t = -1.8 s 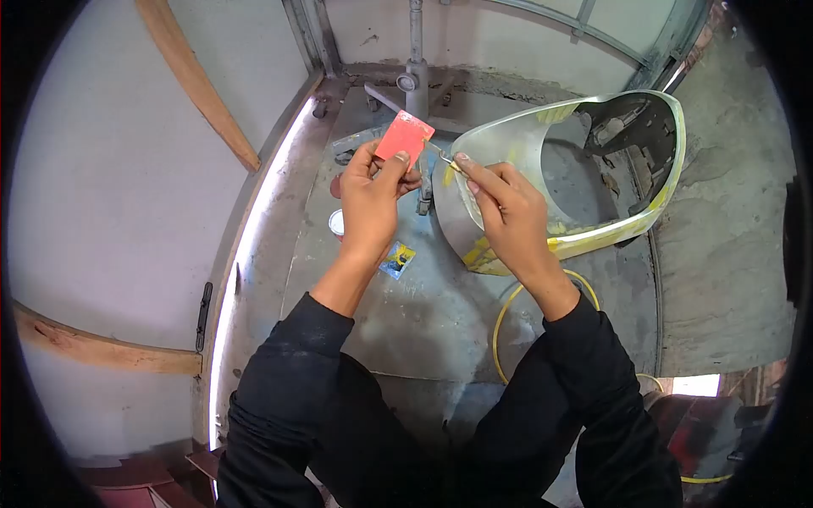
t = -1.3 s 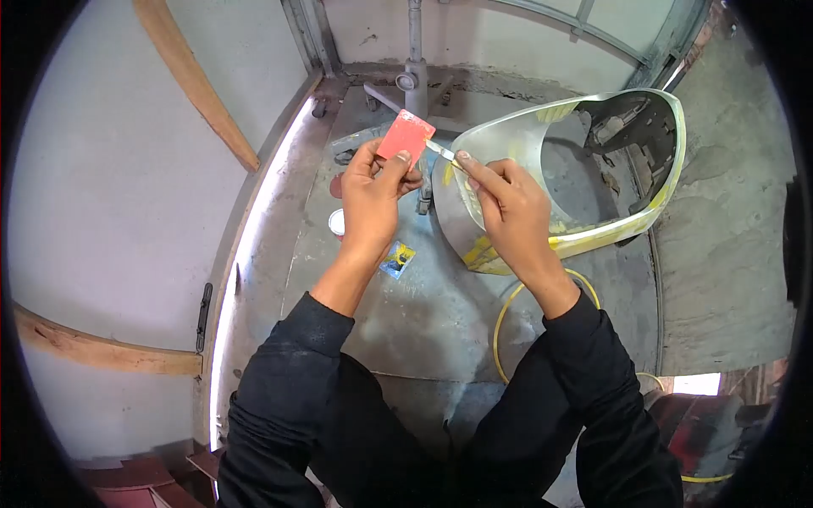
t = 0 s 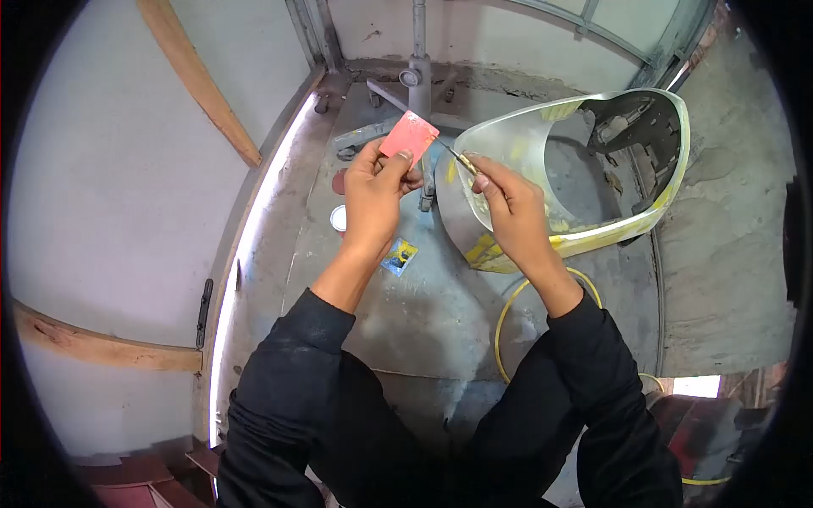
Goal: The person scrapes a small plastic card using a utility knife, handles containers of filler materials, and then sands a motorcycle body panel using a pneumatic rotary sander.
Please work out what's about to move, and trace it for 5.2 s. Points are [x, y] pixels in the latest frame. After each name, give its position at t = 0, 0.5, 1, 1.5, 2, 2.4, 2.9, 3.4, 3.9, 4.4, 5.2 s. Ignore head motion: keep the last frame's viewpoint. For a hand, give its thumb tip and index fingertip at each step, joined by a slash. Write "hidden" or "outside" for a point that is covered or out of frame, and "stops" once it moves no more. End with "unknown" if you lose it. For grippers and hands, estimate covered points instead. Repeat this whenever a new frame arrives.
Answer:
pink plastic card: [409, 137] [408, 134] [412, 134] [413, 136] [411, 136] [416, 141] [417, 151] [409, 156] [408, 164] stops
utility knife: [466, 164] [463, 165] [465, 165] [480, 158] [461, 170] [473, 158] [473, 160] [468, 170] [470, 174] [484, 164] [471, 171]
left hand: [409, 149]/[408, 145] [407, 148]/[405, 142] [410, 148]/[410, 142] [411, 149]/[411, 144] [409, 149]/[409, 142] [414, 154]/[414, 149] [407, 157]/[412, 160] [394, 156]/[407, 155] [389, 161]/[403, 167] stops
right hand: [480, 177]/[471, 156] [477, 182]/[467, 159] [479, 184]/[467, 160] [491, 172]/[481, 154] [479, 182]/[468, 163] [488, 171]/[478, 152] [487, 176]/[480, 156] [490, 182]/[481, 160] [495, 183]/[483, 164] [502, 178]/[492, 162] [491, 183]/[482, 167]

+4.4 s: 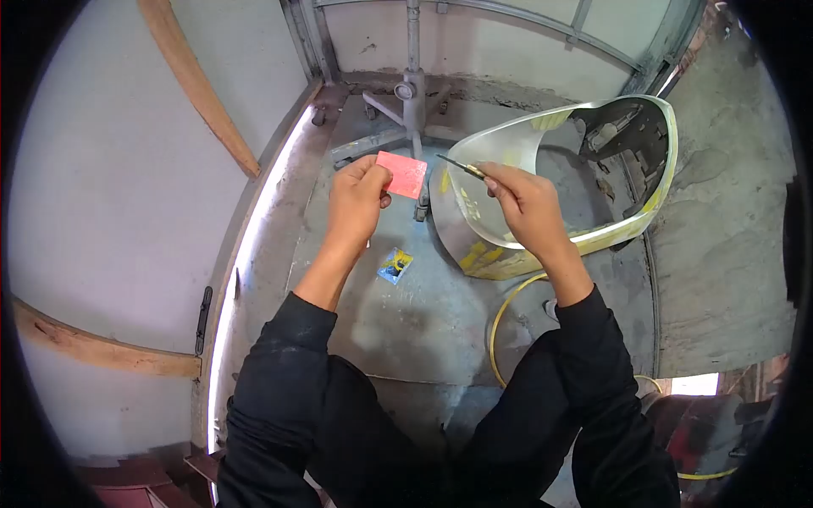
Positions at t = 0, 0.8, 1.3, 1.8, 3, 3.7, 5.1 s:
left hand: [385, 172]/[397, 177] [387, 174]/[396, 181] [389, 174]/[397, 183] [388, 175]/[391, 186] [393, 176]/[393, 193] [387, 175]/[388, 191] [390, 177]/[396, 189]

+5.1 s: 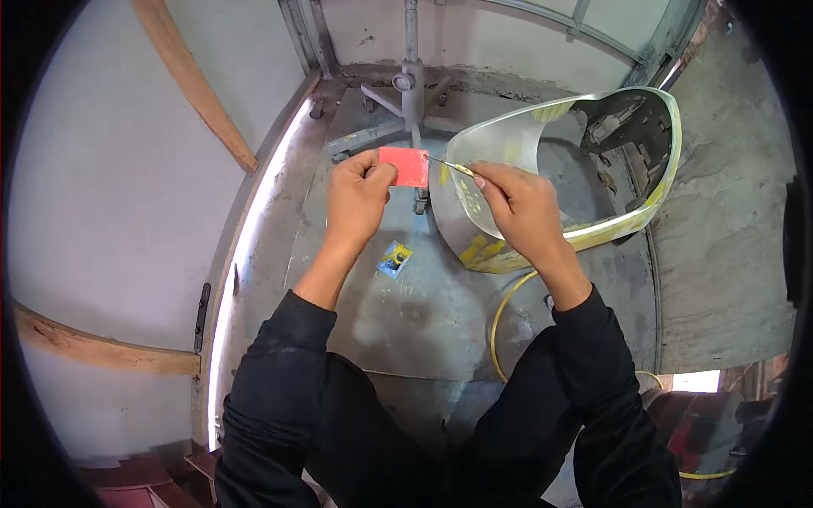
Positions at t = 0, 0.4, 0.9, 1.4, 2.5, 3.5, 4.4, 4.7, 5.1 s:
pink plastic card: [404, 166] [404, 167] [402, 164] [404, 166] [406, 163] [409, 165] [422, 168] stops
utility knife: [464, 170] [463, 174] [465, 170] [465, 170] [467, 168] [479, 156] [452, 173] [462, 167] [466, 170]
left hand: [387, 169]/[393, 181] [389, 168]/[381, 187] [388, 166]/[380, 184] [389, 167]/[391, 182] [391, 164]/[394, 177] [397, 166]/[400, 179] [413, 182]/[407, 185] stops
right hand: [481, 180]/[475, 168] [480, 184]/[474, 174] [481, 179]/[476, 169] [482, 180]/[474, 168] [484, 176]/[478, 167] [485, 167]/[481, 168] [452, 187]/[458, 165] [467, 179]/[471, 154] [471, 184]/[473, 160]

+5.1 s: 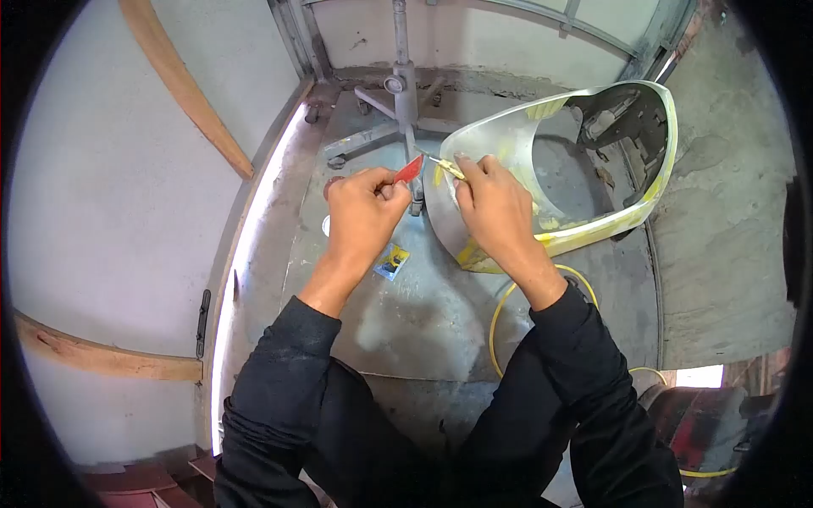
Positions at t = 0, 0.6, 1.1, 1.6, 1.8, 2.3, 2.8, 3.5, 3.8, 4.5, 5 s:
pink plastic card: [408, 170] [410, 171] [419, 182] [424, 201] [417, 215] [425, 205] [394, 208] [382, 210] [383, 206] [361, 200] [377, 201]
utility knife: [455, 171] [445, 179] [469, 176] [458, 189] [449, 199] [463, 187] [448, 199] [422, 186] [411, 197] stops
left hand: [397, 187]/[393, 186] [400, 184]/[395, 185] [410, 197]/[414, 201] [411, 184]/[419, 202] [389, 167]/[390, 177] [389, 169]/[380, 173] [388, 181]/[399, 185] [391, 176]/[397, 186] [397, 174]/[399, 188] [362, 157]/[376, 170] [389, 169]/[390, 177]
right hand: [461, 185]/[462, 160] [457, 190]/[455, 166] [440, 184]/[443, 195] [430, 205]/[436, 210] [425, 219]/[435, 225] [432, 212]/[440, 216] [442, 180]/[437, 194] [419, 187]/[430, 205] [409, 201]/[431, 220] [418, 201]/[440, 219] [415, 200]/[439, 221]

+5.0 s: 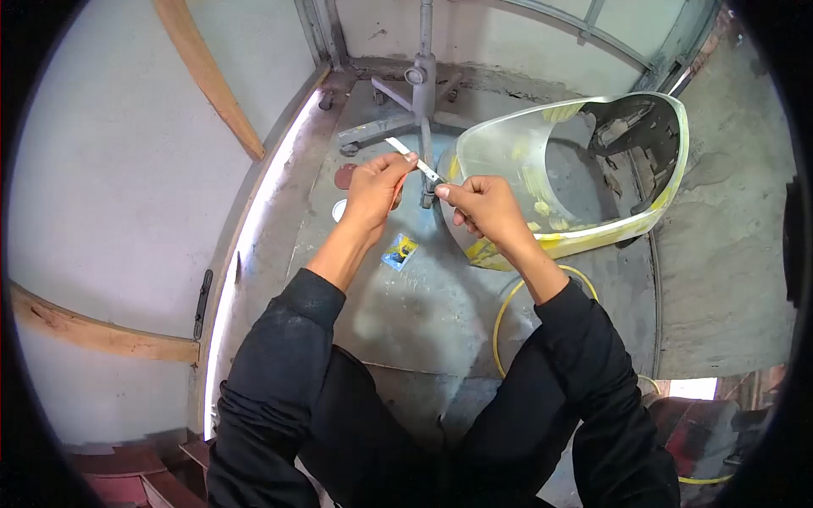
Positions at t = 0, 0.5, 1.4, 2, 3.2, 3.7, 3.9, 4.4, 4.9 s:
pink plastic card: [399, 187] [383, 178] [374, 189] [399, 172] [388, 178] [393, 177] [396, 171] [428, 158] [422, 145]
utility knife: [438, 183] [452, 178] hidden hidden hidden [445, 94] [443, 103] [472, 146] [468, 162]
left hand: [413, 156]/[413, 164] [393, 145]/[393, 158] [371, 157]/[375, 181] [398, 154]/[395, 154] [387, 168]/[387, 161] [390, 166]/[384, 158] [390, 159]/[388, 154] [428, 151]/[423, 146] [429, 155]/[425, 134]
right hand: [438, 188]/[460, 211] [450, 183]/[465, 204] [437, 133]/[439, 134] [440, 130]/[443, 130] [445, 101]/[447, 100] [451, 105]/[453, 104] [452, 102]/[450, 102] [480, 163]/[479, 135] [495, 185]/[479, 154]

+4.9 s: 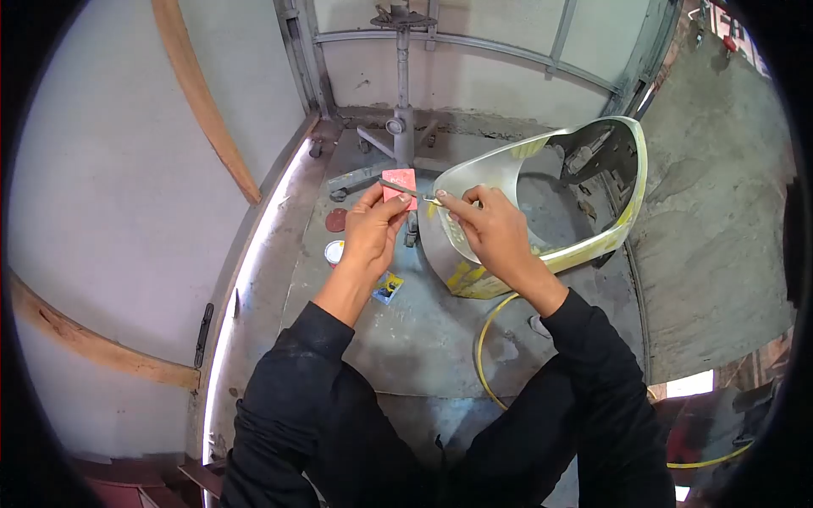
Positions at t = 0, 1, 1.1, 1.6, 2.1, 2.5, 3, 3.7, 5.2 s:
pink plastic card: [399, 189] [395, 187] [398, 188] [393, 183] [396, 187] [401, 198] [404, 201] [410, 210] [396, 187]
utility knife: [434, 201] [427, 199] [434, 193] [430, 194] [434, 191] [431, 197] [429, 201] [456, 189] [437, 191]
left hand: [405, 197]/[401, 180] [399, 199]/[397, 184] [401, 200]/[400, 185] [397, 198]/[395, 177] [399, 202]/[399, 182] [401, 209]/[404, 194] [402, 215]/[406, 199] [413, 212]/[416, 200] [398, 197]/[400, 191]
right hand: [458, 217]/[443, 193] [450, 213]/[435, 195] [455, 207]/[442, 188] [456, 209]/[439, 191] [461, 204]/[443, 187] [454, 211]/[439, 192] [454, 210]/[439, 194] [437, 198]/[442, 219] [451, 201]/[447, 185]

